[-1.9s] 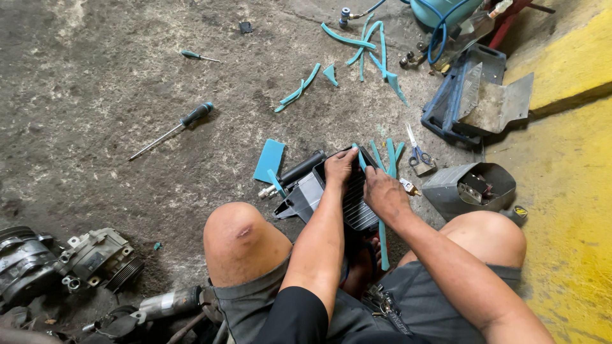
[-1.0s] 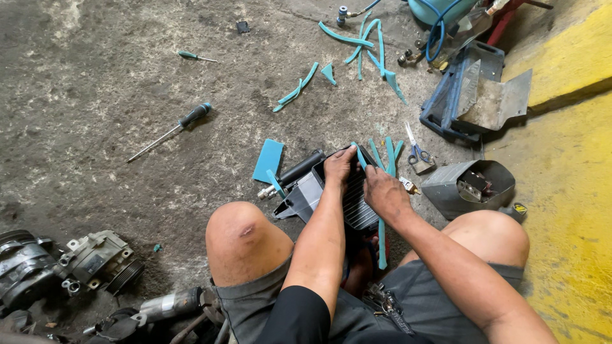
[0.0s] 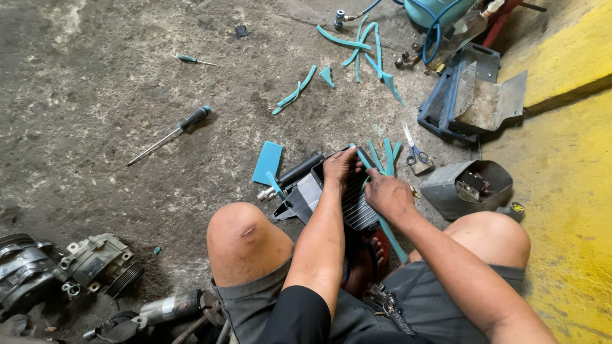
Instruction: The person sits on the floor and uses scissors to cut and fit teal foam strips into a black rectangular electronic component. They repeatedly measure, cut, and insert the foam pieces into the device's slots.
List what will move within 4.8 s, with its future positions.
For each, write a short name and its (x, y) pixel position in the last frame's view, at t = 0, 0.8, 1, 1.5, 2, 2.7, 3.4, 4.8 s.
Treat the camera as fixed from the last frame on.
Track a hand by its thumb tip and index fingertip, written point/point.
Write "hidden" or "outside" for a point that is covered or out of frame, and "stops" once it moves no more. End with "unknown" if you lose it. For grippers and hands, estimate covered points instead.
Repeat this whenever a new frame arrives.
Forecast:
teal foam strip: (379, 204) (390, 201) (392, 202) (400, 200) (403, 191) (395, 193) (395, 194) (387, 200)
left hand: (355, 149)/(356, 152) (362, 153)/(359, 151) (362, 153)/(360, 151) (365, 154)/(363, 152) (367, 153)/(365, 151) (367, 152)/(364, 150) (366, 153)/(364, 151) (356, 159)/(352, 157)
right hand: (368, 184)/(370, 171) (384, 216)/(382, 200) (390, 215)/(391, 202) (394, 208)/(399, 205) (395, 199)/(390, 187) (390, 208)/(389, 201) (410, 212)/(395, 205) (378, 218)/(379, 214)

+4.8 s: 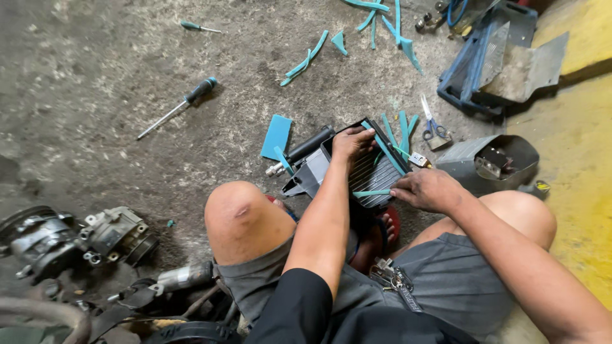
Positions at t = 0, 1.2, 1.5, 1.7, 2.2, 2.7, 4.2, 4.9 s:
teal foam strip: (404, 175) (432, 179) (424, 175) (425, 172) outside outside (444, 112) (318, 89)
teal foam strip: (404, 134) (404, 134) (404, 134) (404, 134) (404, 134) (404, 134) (458, 79) (404, 110)
left hand: (372, 130)/(369, 129) (357, 207)/(360, 202) (352, 204)/(357, 198) (352, 202)/(356, 195) (293, 75)/(290, 44) (284, 70)/(276, 48) (301, 73)/(300, 53) (320, 119)/(279, 74)
right hand: (392, 193)/(394, 189) (403, 192)/(381, 185) (398, 194)/(384, 187) (396, 193)/(381, 186) (421, 132)/(418, 130) (398, 173)/(403, 176) (427, 138)/(411, 130) (406, 154)/(394, 143)

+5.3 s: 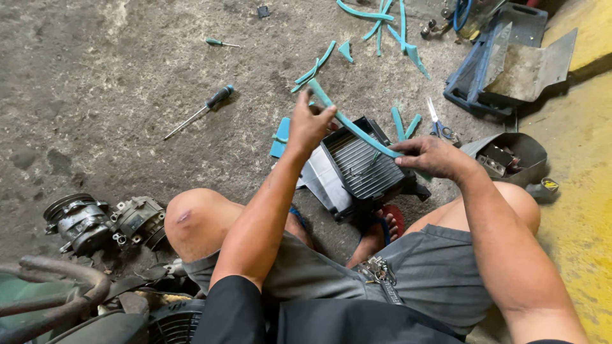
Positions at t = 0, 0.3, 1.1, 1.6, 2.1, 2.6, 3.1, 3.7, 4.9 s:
teal foam strip: (288, 104) (292, 121) stops
teal foam strip: (350, 125) (354, 135) (397, 138) (396, 137) (397, 164) (394, 175) (394, 175) (406, 165) (407, 164)
left hand: (336, 108)/(312, 84) (330, 120)/(323, 108) (348, 167)/(348, 166) (344, 180)/(353, 171) (346, 184)/(355, 177) (338, 182)/(348, 174) (344, 184)/(353, 180) (352, 183)/(361, 180) (354, 195)/(362, 185)
right hand: (398, 163)/(389, 152) (411, 151)/(405, 132) (452, 108)/(456, 101) (437, 118)/(441, 102) (363, 189)/(362, 174) (371, 189)/(364, 183) (369, 193)/(366, 187) stops

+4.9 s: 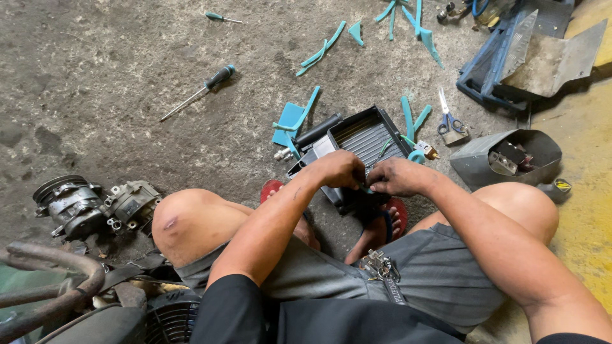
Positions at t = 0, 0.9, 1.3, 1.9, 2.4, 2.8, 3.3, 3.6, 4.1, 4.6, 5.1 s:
teal foam strip: (411, 160) (418, 167) (422, 169) (430, 164) (427, 162) (418, 167) (418, 168) (416, 169) (411, 154) (401, 148) (411, 149)
left hand: (355, 190)/(364, 179) (355, 188)/(365, 186) (355, 189)/(365, 186) (356, 190)/(364, 186) (363, 195)/(361, 187) (367, 192)/(361, 185) (363, 190)/(360, 187) (360, 190)/(366, 187) (362, 191)/(365, 186) stops
right hand: (374, 190)/(369, 184) (421, 128)/(430, 102) (386, 178)/(378, 163) (395, 187)/(377, 184) (395, 173)/(386, 157) (438, 170)/(437, 145) (423, 141)/(408, 138) (426, 166)/(430, 141) (433, 149)/(430, 130) (406, 128)/(409, 104) (389, 176)/(380, 164)

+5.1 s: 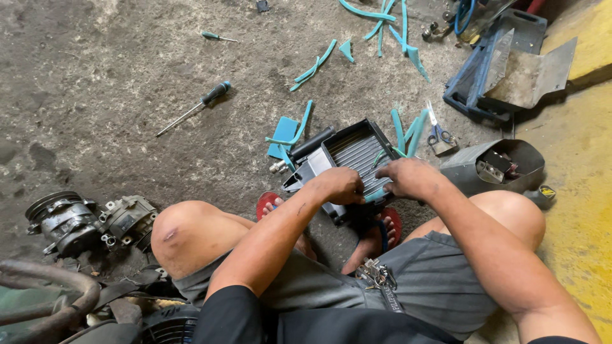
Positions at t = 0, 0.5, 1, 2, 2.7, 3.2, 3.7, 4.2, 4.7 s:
teal foam strip: (300, 129) (300, 129) (300, 129) (300, 129) (300, 129) (300, 129) (300, 129) (400, 17) (342, 75)
teal foam strip: (405, 161) (399, 161) (395, 158) (388, 152) (406, 144) (294, 95) (293, 161) (384, 114) (364, 116)
left hand: (362, 202)/(359, 198) (362, 202)/(359, 199) (385, 166)/(378, 160) (395, 139)/(393, 139) (412, 161)/(411, 160) (300, 106)/(298, 103) (289, 143)/(286, 142) (400, 120)/(405, 111) (374, 124)/(374, 116)
right hand: (384, 188)/(375, 176) (390, 193)/(377, 189) (388, 200)/(388, 196) (420, 119)/(423, 112) (453, 102)/(452, 95) (486, 125)/(482, 117) (484, 142)/(481, 137) (447, 127)/(440, 114) (389, 133)/(394, 120)

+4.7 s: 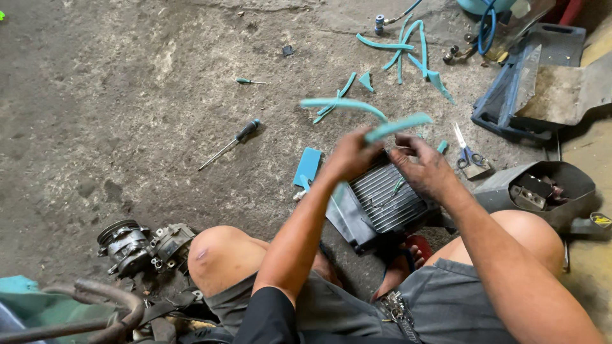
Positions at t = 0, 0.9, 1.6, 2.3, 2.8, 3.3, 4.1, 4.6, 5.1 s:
teal foam strip: (348, 103) (286, 132) stops
teal foam strip: (369, 140) (286, 141) stops
rectangular teal foam sheet: (307, 167) (306, 163) (361, 83) (390, 90) (366, 69) (363, 73) (368, 78) stops
blue-handled scissors: (465, 149) (463, 141) (485, 88) (435, 118) (415, 125) (433, 123) (394, 146) stops
left hand: (379, 147)/(380, 139) (311, 167)/(298, 156) (366, 84)/(360, 64) (397, 120)/(390, 60) (374, 99)/(357, 24) (371, 97)/(357, 32) (380, 104)/(363, 36) stops
right hand: (391, 155)/(398, 142) (455, 151)/(469, 142) (473, 98)/(484, 95) (427, 135)/(421, 116) (417, 140)/(415, 115) (422, 136)/(420, 116) (387, 170)/(378, 143) (387, 167)/(382, 146) (388, 166)/(383, 150)

